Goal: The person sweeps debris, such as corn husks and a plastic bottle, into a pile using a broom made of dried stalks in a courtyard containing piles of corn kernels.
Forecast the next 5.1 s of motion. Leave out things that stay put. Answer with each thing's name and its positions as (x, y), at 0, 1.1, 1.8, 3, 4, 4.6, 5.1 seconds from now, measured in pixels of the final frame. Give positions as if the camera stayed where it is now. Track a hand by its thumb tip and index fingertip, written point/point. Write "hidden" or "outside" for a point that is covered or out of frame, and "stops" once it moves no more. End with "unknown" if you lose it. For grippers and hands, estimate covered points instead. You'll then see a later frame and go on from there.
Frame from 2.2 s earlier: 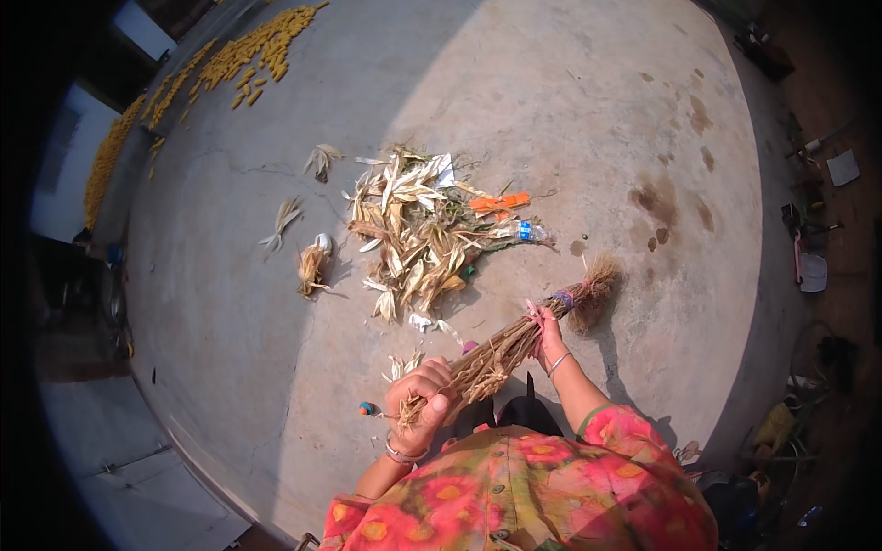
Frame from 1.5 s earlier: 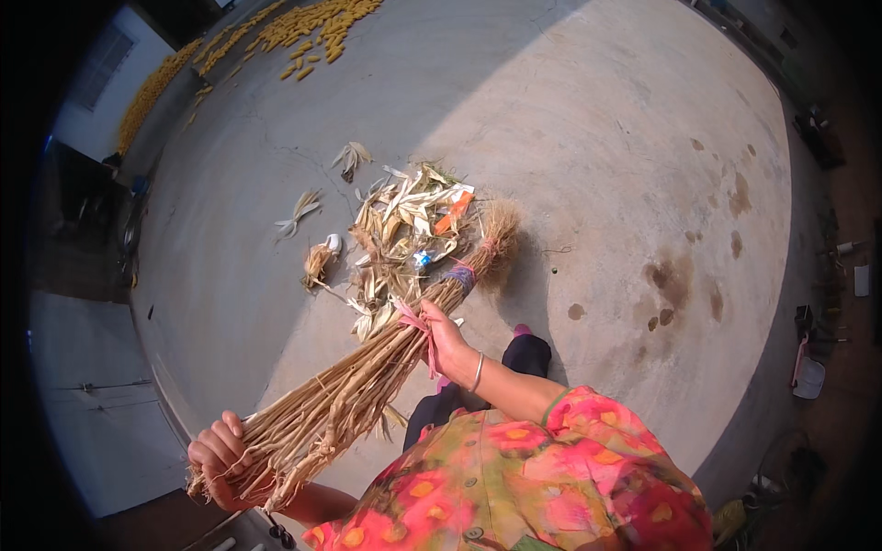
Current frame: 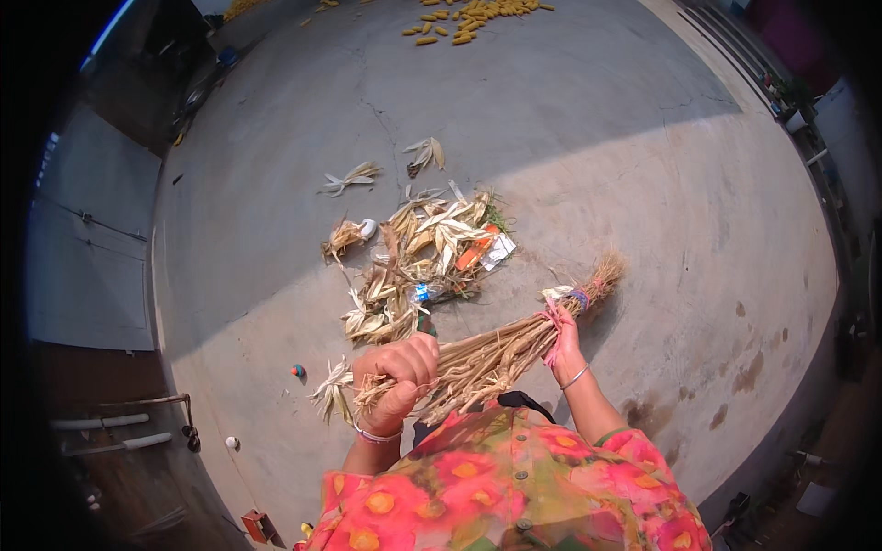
dried-stalk broom: (524, 337) (455, 265) (512, 247) (405, 169) (437, 80) (482, 78) (421, 50)
pile of corn husks: (420, 259) (430, 205) (427, 230) (368, 157) (382, 45) (423, 17) (387, 262)
white paper scrap: (498, 249) (498, 249) (498, 249) (395, 96) (436, 223) stops
pale corn husk: (426, 153) (426, 153) (426, 153) (426, 153) (415, 139) (404, 165) (394, 190)
left hand: (414, 391)/(408, 391) (354, 449)/(373, 451) (538, 278)/(532, 301) (339, 163)/(354, 181) (437, 39)/(447, 47) (603, 43)/(611, 54) (451, 13)/(455, 26)
right hand: (560, 303)/(542, 308) (436, 243)/(422, 260) (492, 245)/(486, 255) (413, 192)/(407, 200) (435, 111)/(436, 114) (447, 121)/(456, 130) (397, 74)/(400, 81)

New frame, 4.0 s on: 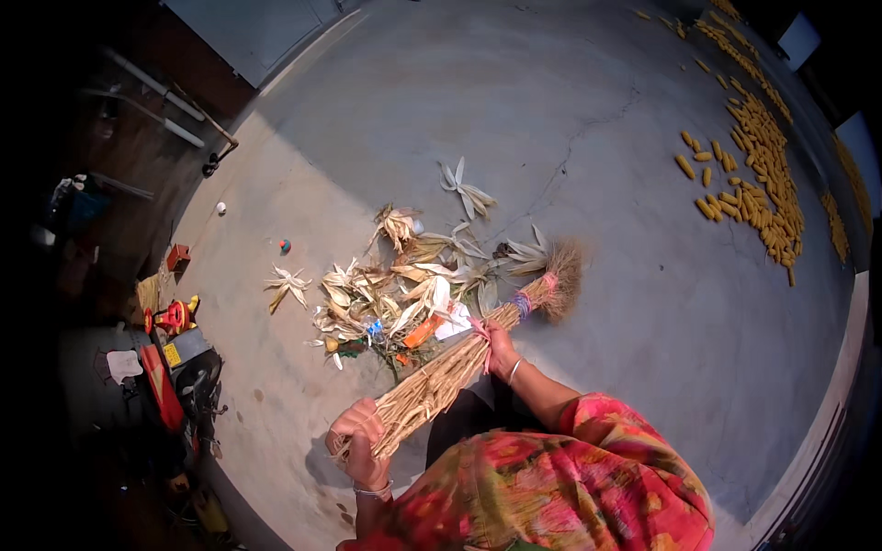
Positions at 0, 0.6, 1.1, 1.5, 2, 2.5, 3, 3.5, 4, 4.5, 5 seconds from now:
dried-stalk broom: (466, 351) (406, 456) (504, 307) (487, 221) (382, 336) (383, 180) (351, 226) (376, 172) (348, 93) (300, 79) (245, 99)
pile of corn husks: (400, 300) (316, 445) (385, 300) (385, 300) (310, 255) (275, 221) (273, 175) (377, 302) stops
pale corn husk: (529, 255) (491, 262) (457, 268) (457, 268) hidden hidden hidden hidden hidden hidden hidden
pale corn husk: (466, 190) (466, 190) (466, 190) (466, 190) (427, 181) (338, 163) hidden hidden hidden hidden hidden
brownish corn husk clump: (397, 226) (397, 226) (397, 226) (397, 226) (300, 194) (275, 182) hidden hidden hidden hidden hidden
left hand: (365, 431)/(370, 441) outside (450, 427)/(445, 427) (461, 261)/(463, 278) (334, 536)/(359, 532) (343, 227)/(349, 242) (304, 255)/(336, 264) (389, 249)/(409, 254) (298, 97)/(313, 106) (252, 78)/(262, 84) (209, 99)/(217, 103)
right hand: (494, 319)/(485, 325) (413, 387)/(402, 403) (518, 245)/(507, 256) (491, 207)/(486, 216) (388, 305)/(385, 321) (396, 166)/(389, 179) (363, 253)/(366, 257) (372, 177)/(382, 187) (360, 108)/(360, 118) (317, 92)/(317, 99) (264, 105)/(264, 111)

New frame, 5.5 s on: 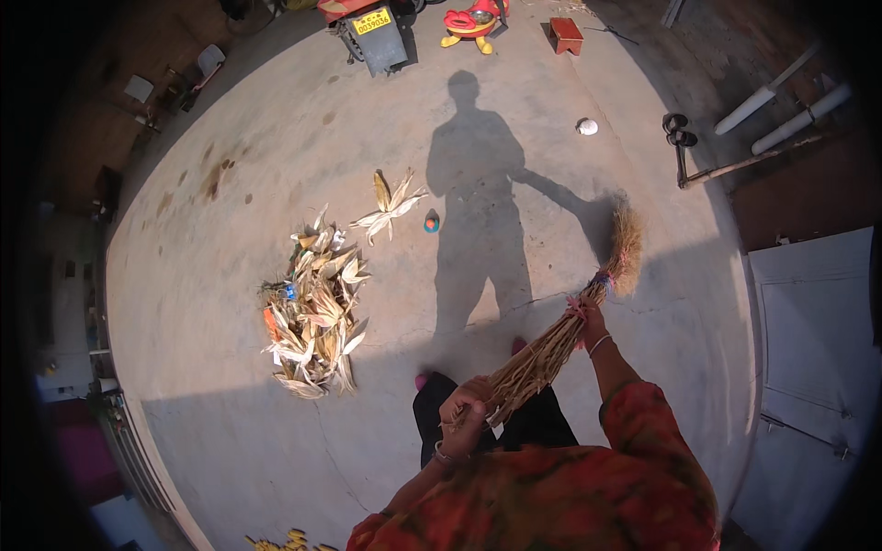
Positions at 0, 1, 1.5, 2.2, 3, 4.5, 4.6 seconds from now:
dried-stalk broom: (554, 344) (458, 507) (390, 525) (365, 432) (440, 238) (258, 244) (254, 245)
left hand: (484, 403)/(481, 408) outside outside outside (347, 304)/(358, 313) (191, 305)/(206, 314) (188, 311)/(203, 319)
right hand: (577, 299)/(573, 303) (488, 417)/(478, 422) (389, 469)/(389, 476) (378, 373)/(376, 378) (472, 200)/(468, 204) (297, 216)/(297, 225) (294, 222)/(294, 231)

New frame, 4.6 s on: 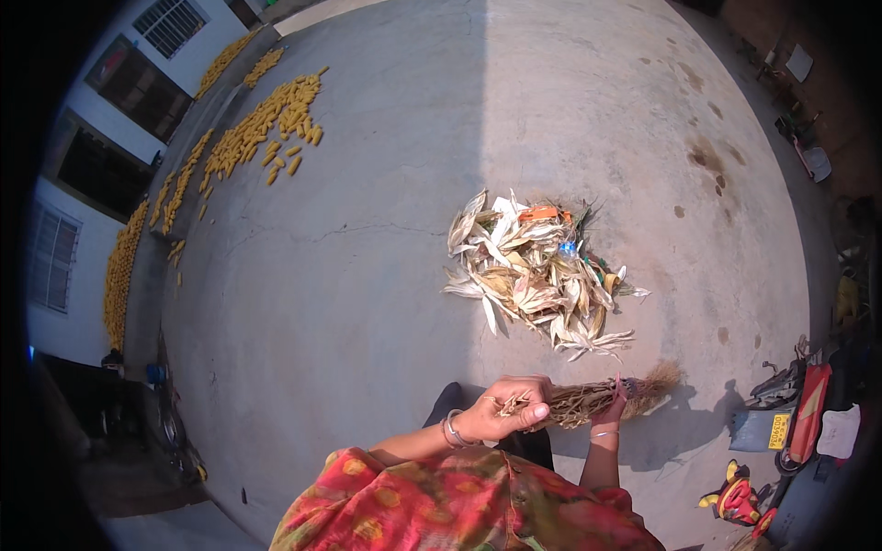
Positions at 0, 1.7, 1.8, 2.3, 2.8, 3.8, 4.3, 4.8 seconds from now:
dried-stalk broom: (604, 398) (223, 313) (219, 308) (210, 300) (172, 340) (182, 322) (162, 342) (160, 372)
left hand: (542, 407)/(525, 414) (166, 368)/(171, 357) (161, 356)/(169, 344) (163, 321)/(166, 314) (138, 355)/(139, 360) (143, 279)/(140, 281) (134, 316)/(130, 319) (130, 337)/(126, 337)
right hand: (620, 379)/(611, 376) (267, 273)/(268, 285) (263, 271)/(263, 280) (252, 274)/(250, 282) (198, 324)/(201, 331) (222, 348)/(225, 341) (191, 362)/(193, 360) (190, 394)/(193, 391)

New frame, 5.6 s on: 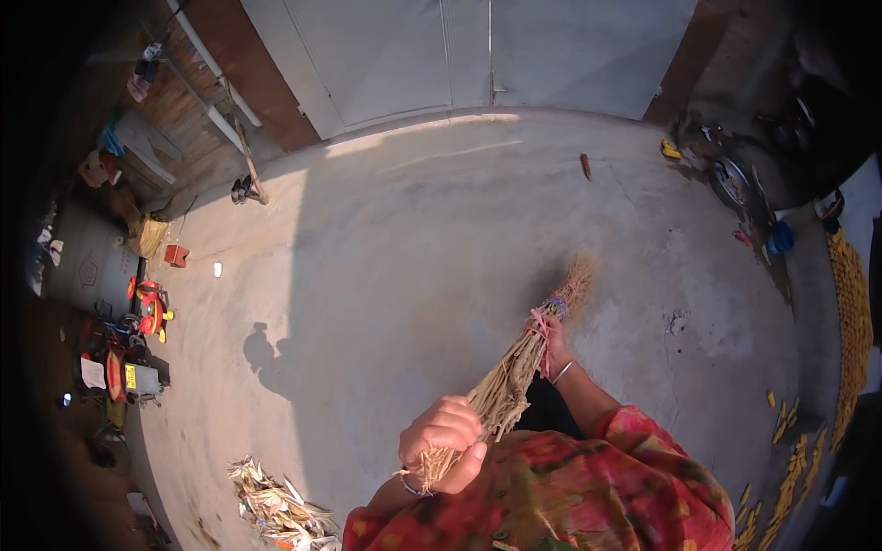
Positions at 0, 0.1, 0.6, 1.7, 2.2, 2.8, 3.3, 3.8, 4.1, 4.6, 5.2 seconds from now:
dried-stalk broom: (521, 358) (499, 337) (484, 227) (508, 94) (565, 65) (631, 68) (677, 92) (663, 127) (659, 157) (744, 177) (729, 241)
reddish-brown bare corn cob: (586, 167) (586, 167) (586, 167) (586, 167) (597, 51) (655, 201) (667, 269) stops
left hand: (485, 445)/(466, 448) (469, 431)/(448, 436) (516, 217)/(507, 211) (505, 55)/(492, 51) (536, 25)/(527, 21) (622, 25)/(615, 19) (653, 38)/(649, 35) (684, 77)/(686, 81) (700, 113)/(700, 114) (753, 118)/(748, 114) (774, 203)/(772, 200)
right hand: (537, 315)/(525, 323) (512, 301)/(499, 311) (463, 241)/(456, 248) (505, 123)/(496, 125) (576, 97)/(566, 96) (624, 93)/(616, 90) (684, 131)/(677, 125) (648, 186)/(649, 188) (627, 215)/(628, 219) (732, 215)/(728, 209) (685, 292)/(685, 290)

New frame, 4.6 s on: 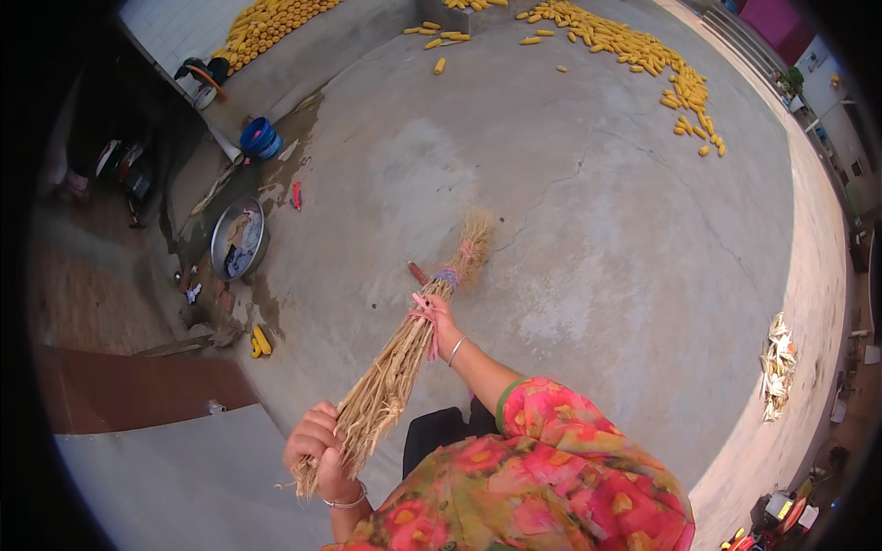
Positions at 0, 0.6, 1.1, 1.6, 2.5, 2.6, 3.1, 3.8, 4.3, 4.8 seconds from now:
dried-stalk broom: (411, 337) (563, 317) (426, 156) (547, 127) (594, 76) (602, 72) (678, 121) (638, 58) (661, 64) (621, 48)
left hand: (333, 449)/(324, 454) (514, 274)/(496, 279) (337, 116)/(328, 131) (479, 44)/(477, 56) (603, 26)/(591, 25) (605, 15)/(598, 19) (665, 58)/(658, 60) (660, 16)/(658, 23) (650, 17)/(648, 24) (607, 3)/(605, 9)
right hand: (430, 295)/(417, 304) (600, 320)/(590, 318) (443, 173)/(431, 181) (580, 168)/(561, 168) (574, 95)/(566, 98) (581, 89)/(571, 91) (691, 160)/(681, 158) (615, 76)/(607, 80) (664, 89)/(654, 91) (626, 78)/(621, 80)

